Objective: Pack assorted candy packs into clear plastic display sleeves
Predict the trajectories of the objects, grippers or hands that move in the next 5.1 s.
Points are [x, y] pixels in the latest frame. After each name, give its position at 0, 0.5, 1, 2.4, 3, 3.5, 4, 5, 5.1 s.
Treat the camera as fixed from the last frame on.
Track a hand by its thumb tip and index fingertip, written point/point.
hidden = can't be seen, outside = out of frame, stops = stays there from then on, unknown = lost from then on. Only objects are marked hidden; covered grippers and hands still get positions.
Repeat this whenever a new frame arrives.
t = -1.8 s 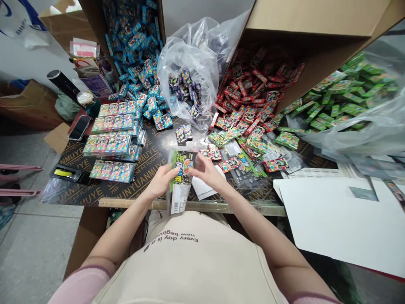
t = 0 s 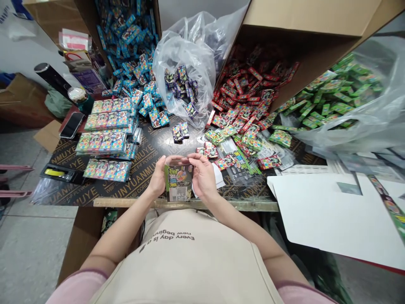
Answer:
clear printed display sleeve: [178, 182] [179, 187] [179, 188] [167, 179] [160, 176] [158, 175] [156, 177] [160, 173] [159, 173]
blue candy pack: hidden hidden hidden [159, 119] [156, 118] [162, 139] [167, 165] [189, 162] [187, 164]
purple candy pack: [177, 133] [177, 133] [177, 133] [177, 133] [180, 154] stops
left hand: [167, 154]/[183, 161] [178, 173]/[176, 168] [178, 171]/[173, 174] [179, 195]/[176, 166] [172, 183]/[168, 163] [172, 182]/[168, 163] [169, 170]/[163, 171] [168, 183]/[165, 157] [167, 182]/[163, 156]
right hand: [189, 159]/[189, 157] [191, 171]/[191, 170] [187, 168]/[188, 171] [176, 147]/[174, 127] [153, 131]/[160, 116] [163, 145]/[162, 134] [177, 170]/[161, 162] [189, 170]/[191, 152] [186, 174]/[187, 156]

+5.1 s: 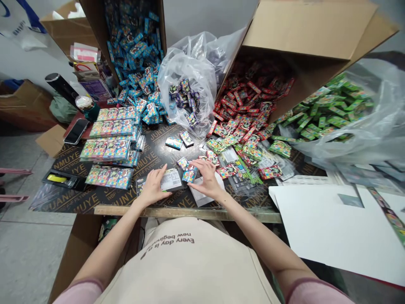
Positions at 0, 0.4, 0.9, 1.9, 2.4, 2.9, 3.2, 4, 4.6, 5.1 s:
clear printed display sleeve: [162, 182] [162, 182] [164, 181] [157, 187] [156, 187] [160, 186] [159, 180] [159, 181] [161, 182] [164, 181]
blue candy pack: [190, 173] [185, 181] [174, 180] hidden hidden hidden hidden hidden hidden hidden
purple candy pack: [183, 163] [183, 163] [183, 163] [174, 164] [181, 179] [182, 185] [177, 177] hidden hidden hidden
red candy pack: hidden [204, 164] [204, 164] [204, 164] [204, 164] [204, 164] [204, 164] [204, 164] [189, 180] [181, 177]
left hand: [169, 191]/[167, 164] [168, 194]/[166, 165] [171, 192]/[164, 162] [175, 177]/[171, 165] [176, 185]/[175, 175] [167, 196]/[169, 169] [166, 190]/[160, 162] [168, 189]/[162, 162] [170, 191]/[166, 161] [173, 189]/[164, 158]
right hand: [189, 183]/[190, 165] [185, 195]/[183, 168] [183, 186]/[181, 167] [179, 160]/[174, 157] [182, 188]/[178, 166] [182, 196]/[176, 174] [178, 190]/[178, 167] [205, 172]/[197, 154] [190, 185]/[179, 163] [186, 182]/[184, 161]

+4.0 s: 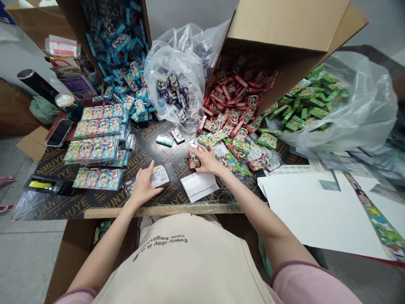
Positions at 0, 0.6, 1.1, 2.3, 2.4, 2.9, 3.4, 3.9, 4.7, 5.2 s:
clear printed display sleeve: [151, 179] [152, 180] [155, 178] [149, 178] [152, 179] [163, 167] [176, 185] [174, 183] [176, 186] [179, 187]
red candy pack: [194, 160] [179, 176] [170, 174] hidden hidden hidden hidden hidden hidden hidden
green candy pack: [206, 140] [206, 140] [206, 140] [180, 160] [179, 166] [165, 152] [175, 169] [174, 167] [175, 169] hidden
left hand: [161, 187]/[153, 160] [163, 189]/[156, 159] [165, 186]/[154, 156] [161, 185]/[149, 156] [162, 187]/[152, 157] [169, 171]/[153, 150] [165, 164]/[167, 168] [166, 165]/[165, 165] [171, 170]/[169, 172] [176, 171]/[181, 174]
right hand: [196, 167]/[188, 149] [181, 182]/[169, 159] [177, 178]/[174, 157] [176, 171]/[181, 147] [177, 178]/[178, 154] [185, 162]/[193, 147] [178, 160]/[185, 153] [179, 161]/[181, 156] [181, 169]/[180, 170] [208, 165]/[205, 162]

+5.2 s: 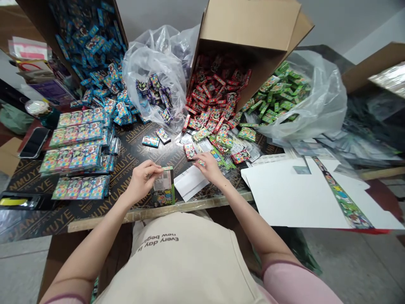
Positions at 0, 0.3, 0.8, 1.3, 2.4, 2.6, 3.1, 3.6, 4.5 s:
clear printed display sleeve: [163, 187] [163, 187] [161, 187] [157, 188] [148, 183] [147, 179] [156, 173] [163, 184] [161, 183]
left hand: [159, 171]/[164, 173] [160, 173]/[165, 173] [160, 171]/[162, 171] [153, 171]/[156, 171] [151, 178]/[153, 162] [151, 198]/[166, 179] [160, 179]/[160, 169] [158, 173]/[160, 163] [158, 172]/[155, 166]
right hand: [192, 162]/[190, 159] [186, 172]/[185, 171] [187, 173]/[187, 177] [158, 165]/[162, 165] [181, 170]/[182, 165] [184, 174]/[186, 172] [185, 176]/[184, 177] [184, 176]/[184, 176] [187, 160]/[188, 164]

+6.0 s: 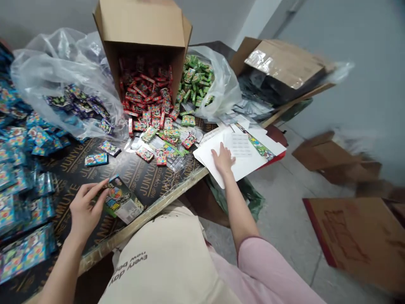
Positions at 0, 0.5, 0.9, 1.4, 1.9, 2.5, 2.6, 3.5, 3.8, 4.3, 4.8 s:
clear printed display sleeve: [123, 200] [107, 197] outside outside stops
white sticker sheet: [239, 147] [214, 156] [187, 165] [136, 183] [139, 187] [131, 180] [134, 183] [142, 194] [135, 193] [142, 190] [158, 188]
red candy pack: [145, 154] [145, 154] [145, 154] [145, 154] [145, 154] [145, 154] [145, 154] [145, 154] [145, 154] [149, 149] [156, 173]
red candy pack: [161, 157] [161, 157] [161, 157] [161, 157] [161, 157] [161, 157] [161, 157] [161, 157] [165, 152] [180, 146] [180, 146]
left hand: [106, 190]/[109, 180] [97, 207]/[94, 199] [25, 268]/[33, 250] [102, 188]/[98, 173] [118, 187]/[116, 180] [127, 190]/[124, 180] [128, 190]/[126, 182] [125, 196]/[123, 196] [116, 196]/[116, 199] [131, 188]/[128, 193] [150, 175]/[147, 175]

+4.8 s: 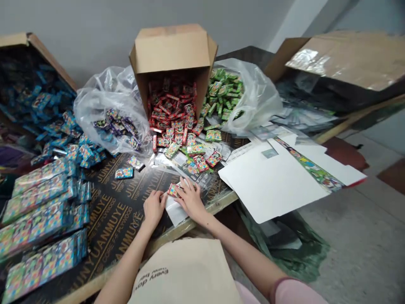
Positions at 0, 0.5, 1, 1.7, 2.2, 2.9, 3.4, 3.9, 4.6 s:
clear printed display sleeve: hidden hidden hidden [182, 160] [180, 165] [126, 233] [127, 223] [131, 226] [130, 225]
left hand: [168, 194]/[166, 193] [153, 190]/[148, 182] [153, 190]/[147, 181] [149, 192]/[147, 185] [133, 202]/[135, 197] [118, 209]/[145, 199] [136, 232]/[144, 198] [141, 231]/[145, 202] [125, 208]/[127, 220]
right hand: [177, 193]/[174, 184] [197, 132]/[208, 122] [192, 148]/[191, 144] [175, 147]/[176, 149] [175, 172]/[174, 157] [135, 201]/[134, 211] [135, 192]/[138, 182] [141, 226]/[135, 207] [130, 210]/[135, 207]

